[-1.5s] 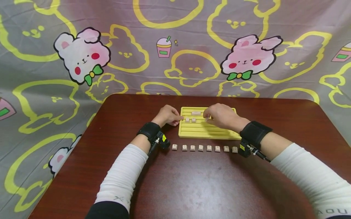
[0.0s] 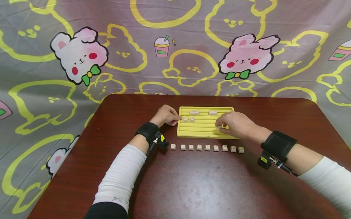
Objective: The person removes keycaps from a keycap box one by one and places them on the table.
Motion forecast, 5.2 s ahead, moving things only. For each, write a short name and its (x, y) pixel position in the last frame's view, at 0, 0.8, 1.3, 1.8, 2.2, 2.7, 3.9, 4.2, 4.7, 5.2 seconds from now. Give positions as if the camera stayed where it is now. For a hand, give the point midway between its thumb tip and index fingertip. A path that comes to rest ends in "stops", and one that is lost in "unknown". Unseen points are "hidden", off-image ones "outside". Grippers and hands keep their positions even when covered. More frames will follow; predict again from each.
small pale pink keycap: (219, 128) (229, 134) (236, 135) (243, 139) (246, 142) (249, 146) (250, 150) stops
right hand: (209, 129) (219, 135) (225, 135) (231, 139) (233, 142) (236, 145) (238, 149) stops

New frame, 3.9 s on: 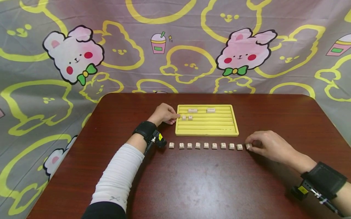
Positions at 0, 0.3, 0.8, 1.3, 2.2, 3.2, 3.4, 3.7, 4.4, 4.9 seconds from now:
right hand: (237, 145) (236, 146) (236, 146) (237, 146) (219, 135) (189, 123) (186, 121) (183, 119) (179, 119) (180, 118)

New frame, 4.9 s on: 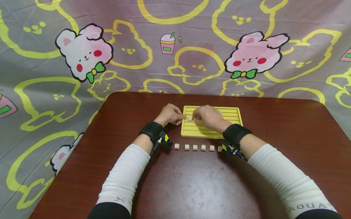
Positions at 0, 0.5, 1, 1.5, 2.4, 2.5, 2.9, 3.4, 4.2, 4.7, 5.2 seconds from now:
small pale pink keycap: (196, 119) (197, 119) (197, 119) (201, 121) (208, 126) (209, 126) (213, 132) (222, 136) (234, 139) (240, 141) (246, 142)
right hand: (186, 120) (186, 119) (188, 119) (191, 121) (197, 126) (198, 127) (202, 132) (211, 136) (222, 139) (228, 140) (234, 142)

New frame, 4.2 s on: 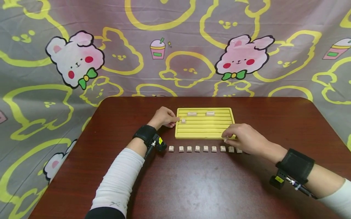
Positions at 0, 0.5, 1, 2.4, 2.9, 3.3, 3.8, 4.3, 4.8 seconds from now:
small pale pink keycap: (226, 139) (232, 141) (238, 142) (255, 146) (259, 148) stops
right hand: (214, 140) (220, 141) (226, 142) (243, 144) (246, 147) stops

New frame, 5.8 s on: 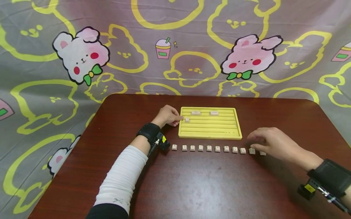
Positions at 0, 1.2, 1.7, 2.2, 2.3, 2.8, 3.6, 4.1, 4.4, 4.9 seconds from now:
small pale pink keycap: (187, 120) (187, 120) (187, 120) (188, 120) (188, 120) (187, 120) (188, 120) (191, 120) (194, 121) (200, 123)
right hand: (239, 143) (186, 121) (180, 119) (178, 120) (178, 120) (177, 120) (179, 120) (183, 120) (185, 121) (191, 124)

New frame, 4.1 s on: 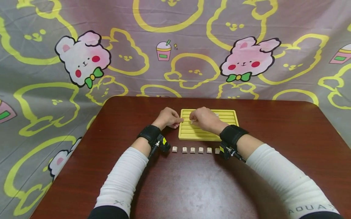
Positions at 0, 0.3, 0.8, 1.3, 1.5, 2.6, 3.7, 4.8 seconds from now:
small pale pink keycap: (191, 121) (194, 122) (200, 125) (208, 127) (210, 129) (226, 134) (249, 140) (270, 148)
right hand: (183, 122) (185, 123) (191, 126) (197, 128) (200, 130) (214, 135) (237, 140) (256, 147)

